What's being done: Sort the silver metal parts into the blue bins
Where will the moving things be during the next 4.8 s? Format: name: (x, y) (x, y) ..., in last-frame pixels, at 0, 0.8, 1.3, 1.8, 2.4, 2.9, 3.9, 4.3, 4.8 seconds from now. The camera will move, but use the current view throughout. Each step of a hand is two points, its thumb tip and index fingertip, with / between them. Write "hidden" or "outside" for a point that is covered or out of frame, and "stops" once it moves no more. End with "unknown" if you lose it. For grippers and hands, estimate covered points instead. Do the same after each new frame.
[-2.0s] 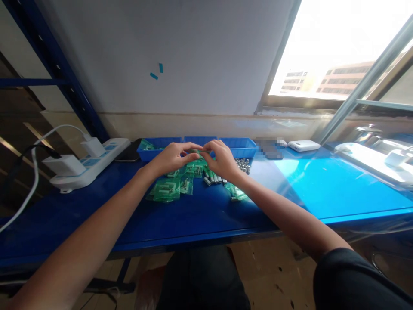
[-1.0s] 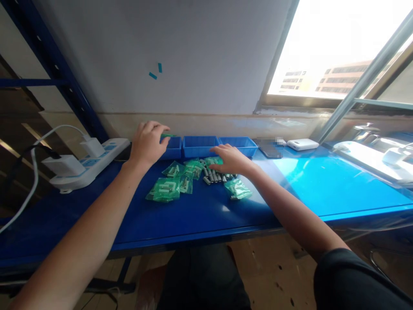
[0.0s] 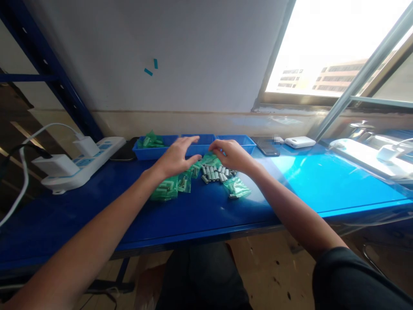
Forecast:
green plastic packet: (210, 160) (191, 150) (158, 137) hidden hidden hidden hidden hidden hidden
green plastic packet: (193, 171) (193, 171) (190, 166) (169, 138) hidden hidden hidden hidden hidden
green plastic packet: (185, 183) (185, 183) (185, 183) (185, 183) (177, 136) hidden hidden hidden hidden
green plastic packet: hidden hidden hidden hidden hidden (175, 164) (199, 150) (177, 133) hidden
left hand: (200, 156)/(200, 139) (199, 153)/(198, 147) (179, 147)/(186, 139) (169, 142)/(169, 127) (180, 139)/(181, 135) (189, 152)/(193, 147) (193, 150)/(191, 144) (173, 138)/(177, 130) (157, 172)/(146, 162)
right hand: (215, 151)/(208, 151) (199, 151)/(199, 151) (197, 172)/(192, 165) (189, 164)/(191, 147) (191, 157)/(193, 139) (183, 166)/(181, 164) (208, 137)/(207, 145) (193, 152)/(193, 140) (180, 179)/(181, 180)

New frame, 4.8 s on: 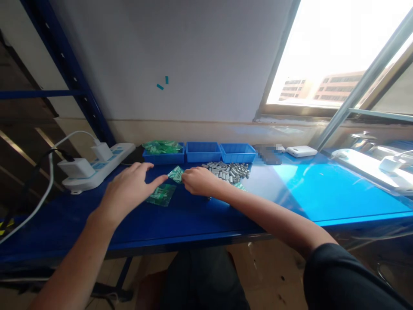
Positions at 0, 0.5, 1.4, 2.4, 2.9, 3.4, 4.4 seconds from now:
green plastic packet: (176, 175) (192, 106) hidden hidden hidden hidden hidden
green plastic packet: (161, 195) (153, 181) hidden hidden hidden hidden hidden
silver metal cylinder: hidden hidden hidden hidden (207, 169) (209, 132) hidden
left hand: (165, 176)/(155, 167) (151, 175)/(148, 166) (183, 162)/(184, 163) (173, 155)/(170, 152) (205, 174)/(204, 172) (208, 164)/(207, 158) (233, 169)/(226, 164)
right hand: (185, 184)/(186, 184) (194, 110)/(189, 110) (239, 197)/(235, 187) (217, 161)/(215, 162) (207, 171)/(204, 168) (213, 136)/(214, 130) (246, 150)/(244, 156)

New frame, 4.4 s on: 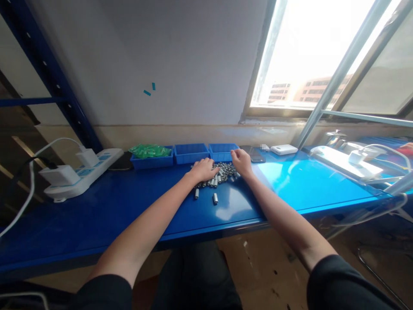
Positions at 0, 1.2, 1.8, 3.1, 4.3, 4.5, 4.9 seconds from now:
small silver metal part: hidden hidden hidden hidden (184, 160) (197, 140) hidden
left hand: (221, 168)/(214, 164) (197, 168)/(199, 169) (177, 175)/(179, 175) (183, 165)/(182, 166) (184, 162)/(185, 161) (183, 169)/(186, 167) (181, 173)/(180, 172)
right hand: (232, 149)/(231, 155) (198, 161)/(200, 167) (202, 156)/(205, 154) (203, 159)/(206, 156) (185, 164)/(183, 164) (198, 147)/(194, 145) (198, 155)/(191, 149)

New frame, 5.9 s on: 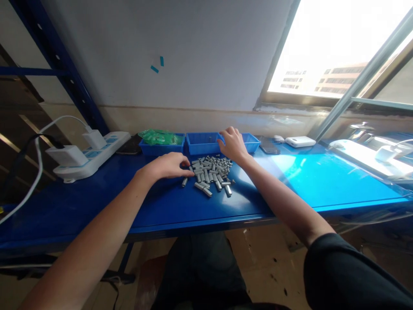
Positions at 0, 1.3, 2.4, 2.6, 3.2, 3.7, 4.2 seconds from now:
silver metal cylinder: (185, 182) (185, 182) (193, 146) (199, 146) hidden hidden hidden
small silver metal part: hidden hidden hidden hidden hidden (195, 150) (208, 143)
left hand: (194, 174)/(189, 168) (192, 152)/(191, 148) (198, 148)/(191, 154) (199, 144)/(197, 153) (194, 159)/(193, 159) (195, 147)/(195, 153) (195, 165)/(193, 165)
right hand: (219, 137)/(219, 133) (190, 158)/(192, 155) (197, 156)/(195, 148) (199, 147)/(200, 146) (210, 148)/(215, 146) (196, 157)/(193, 152) (210, 143)/(212, 140)

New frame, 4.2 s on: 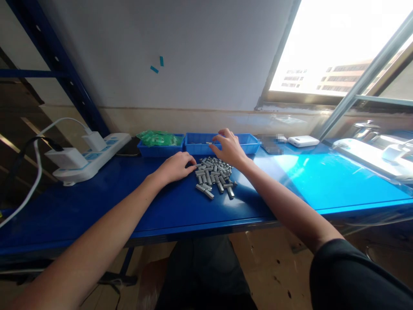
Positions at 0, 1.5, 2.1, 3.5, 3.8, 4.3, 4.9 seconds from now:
left hand: (196, 166)/(194, 166) (193, 164)/(192, 165) (196, 159)/(199, 155) (199, 159)/(206, 152) (200, 161)/(200, 162) (196, 149)/(197, 145) (199, 163)/(198, 162)
right hand: (211, 143)/(212, 140) (200, 165)/(196, 164) (211, 143)/(210, 143) (235, 124)/(243, 110) (208, 145)/(209, 133) (206, 140)/(204, 137) (204, 155)/(202, 149)

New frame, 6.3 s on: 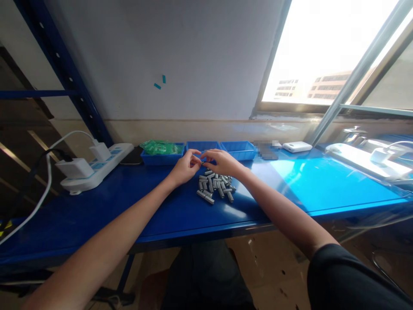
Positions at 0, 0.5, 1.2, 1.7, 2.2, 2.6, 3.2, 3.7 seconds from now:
small silver metal part: (200, 158) (238, 135) hidden hidden hidden hidden hidden hidden
small silver metal part: hidden hidden hidden hidden (203, 165) (232, 142) hidden hidden
small silver metal part: hidden hidden hidden hidden hidden hidden (204, 165) (230, 141)
left hand: (202, 164)/(200, 155) (207, 169)/(212, 168) (200, 170)/(199, 171) (200, 170)/(201, 173) (200, 170)/(201, 171) (205, 169)/(209, 168) (200, 170)/(201, 170) (202, 172)/(208, 173)
right hand: (205, 164)/(200, 160) (237, 137)/(237, 134) (203, 169)/(204, 171) (205, 168)/(206, 167) (205, 163)/(205, 166) (230, 143)/(231, 141) (206, 166)/(205, 165) (230, 140)/(231, 139)

